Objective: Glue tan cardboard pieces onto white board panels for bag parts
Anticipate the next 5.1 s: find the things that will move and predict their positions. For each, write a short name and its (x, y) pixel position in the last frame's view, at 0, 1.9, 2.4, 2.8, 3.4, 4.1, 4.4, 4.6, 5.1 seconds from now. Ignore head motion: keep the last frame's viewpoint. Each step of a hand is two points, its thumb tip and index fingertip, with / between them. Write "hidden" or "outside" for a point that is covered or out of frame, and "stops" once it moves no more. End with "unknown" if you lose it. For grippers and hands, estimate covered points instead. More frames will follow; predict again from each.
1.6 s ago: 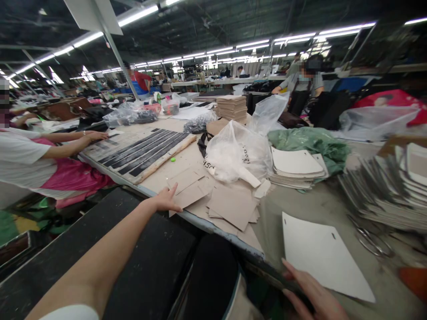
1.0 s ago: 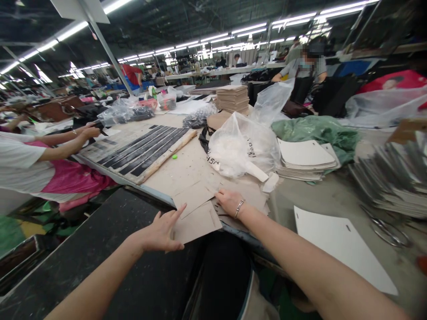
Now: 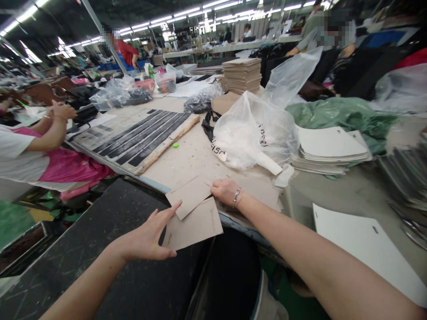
tan cardboard piece: (194, 226) outside outside (419, 250) (371, 242) (365, 243) (368, 244) stops
tan cardboard piece: (189, 196) (191, 184) stops
right hand: (213, 192)/(214, 194) outside outside outside/(425, 249) (387, 244)/(380, 243) (389, 247)/(378, 233) (388, 246)/(380, 232) (387, 247)/(383, 238) (389, 248)/(385, 243)

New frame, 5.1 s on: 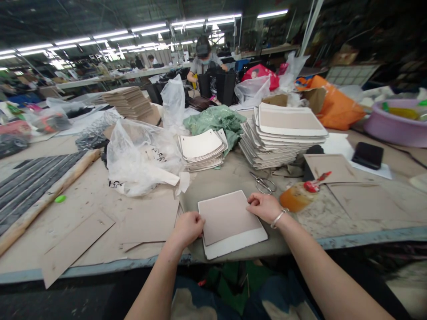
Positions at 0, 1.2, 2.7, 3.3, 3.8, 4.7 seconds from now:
glue bottle with red nozzle: (298, 196) (298, 196) (298, 196) (298, 196) (288, 198) (227, 218)
left hand: (203, 220)/(202, 229) (204, 220)/(200, 228) (221, 228)/(215, 209) (239, 246)/(225, 215) (233, 259)/(234, 233) (236, 256)/(236, 235)
right hand: (250, 208)/(249, 205) (251, 209)/(249, 205) (229, 216)/(234, 197) (300, 217)/(321, 205) (277, 205)/(294, 186) (238, 221)/(225, 210)

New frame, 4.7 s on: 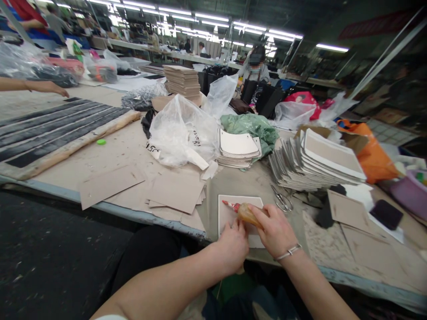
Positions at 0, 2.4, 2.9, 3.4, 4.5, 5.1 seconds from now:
glue bottle with red nozzle: (250, 214) (318, 226) stops
thin white strip: hidden (200, 161) (203, 162) (250, 228) (243, 201) (237, 201)
left hand: (245, 249)/(248, 232) (211, 174)/(206, 174) (212, 171)/(210, 172) (239, 241)/(247, 242) (230, 203)/(224, 203) (244, 241)/(238, 227)
right hand: (259, 220)/(249, 207) (303, 226)/(317, 222) unknown

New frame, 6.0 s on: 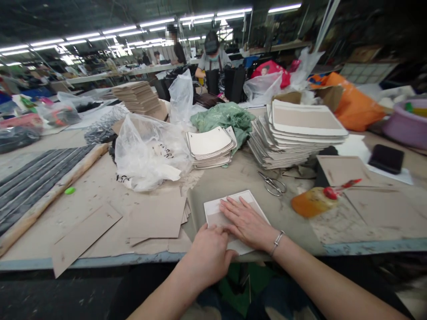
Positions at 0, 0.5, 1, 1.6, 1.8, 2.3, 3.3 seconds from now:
tan cardboard piece: (230, 222) (230, 222) (230, 222) (247, 227) (245, 227) (241, 230) (292, 113)
white board panel: (236, 228) (236, 228) (236, 228) (247, 234) (245, 233) (242, 234) (293, 120)
thin white strip: (225, 204) (228, 203) (228, 203) (234, 202) (232, 200) (235, 200) (292, 104)
left hand: (236, 251)/(231, 239) (230, 234)/(220, 211) (223, 225)/(216, 206) (217, 204)/(215, 201) (216, 204)/(214, 202) (214, 204)/(211, 200) (193, 192)/(198, 194)
right hand: (227, 227)/(221, 208) (237, 224)/(240, 201) (243, 217)/(245, 196) (257, 199)/(260, 186) (261, 192)/(255, 197) (262, 192)/(257, 194) (323, 100)/(334, 82)

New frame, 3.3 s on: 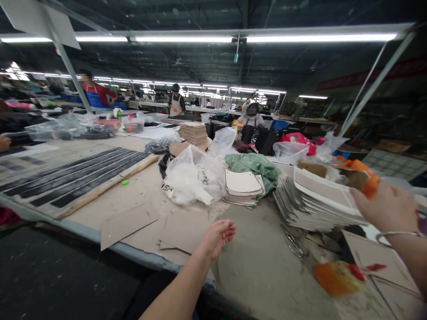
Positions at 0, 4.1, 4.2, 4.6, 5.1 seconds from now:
tan cardboard piece: (128, 224) (255, 245) (269, 244) (270, 256) (260, 265)
right hand: (350, 187)/(359, 176) (288, 256)/(280, 255) (299, 256)/(292, 255) (296, 262)/(288, 260) (286, 267)/(283, 270)

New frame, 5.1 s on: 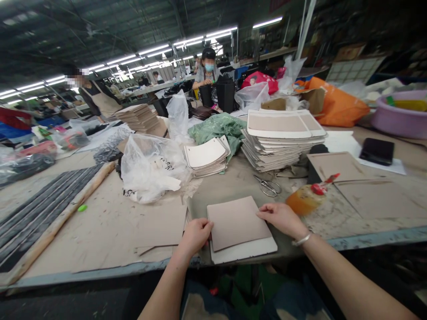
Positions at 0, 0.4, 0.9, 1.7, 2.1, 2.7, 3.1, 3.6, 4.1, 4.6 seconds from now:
right hand: (259, 213)/(259, 216) (259, 215)/(259, 215) (258, 215)/(259, 213) (258, 215)/(260, 215) (259, 215)/(260, 215) (259, 215)/(260, 215) (259, 215)/(260, 215) (258, 214)/(260, 217) (257, 215)/(263, 218) (230, 226)/(227, 208)

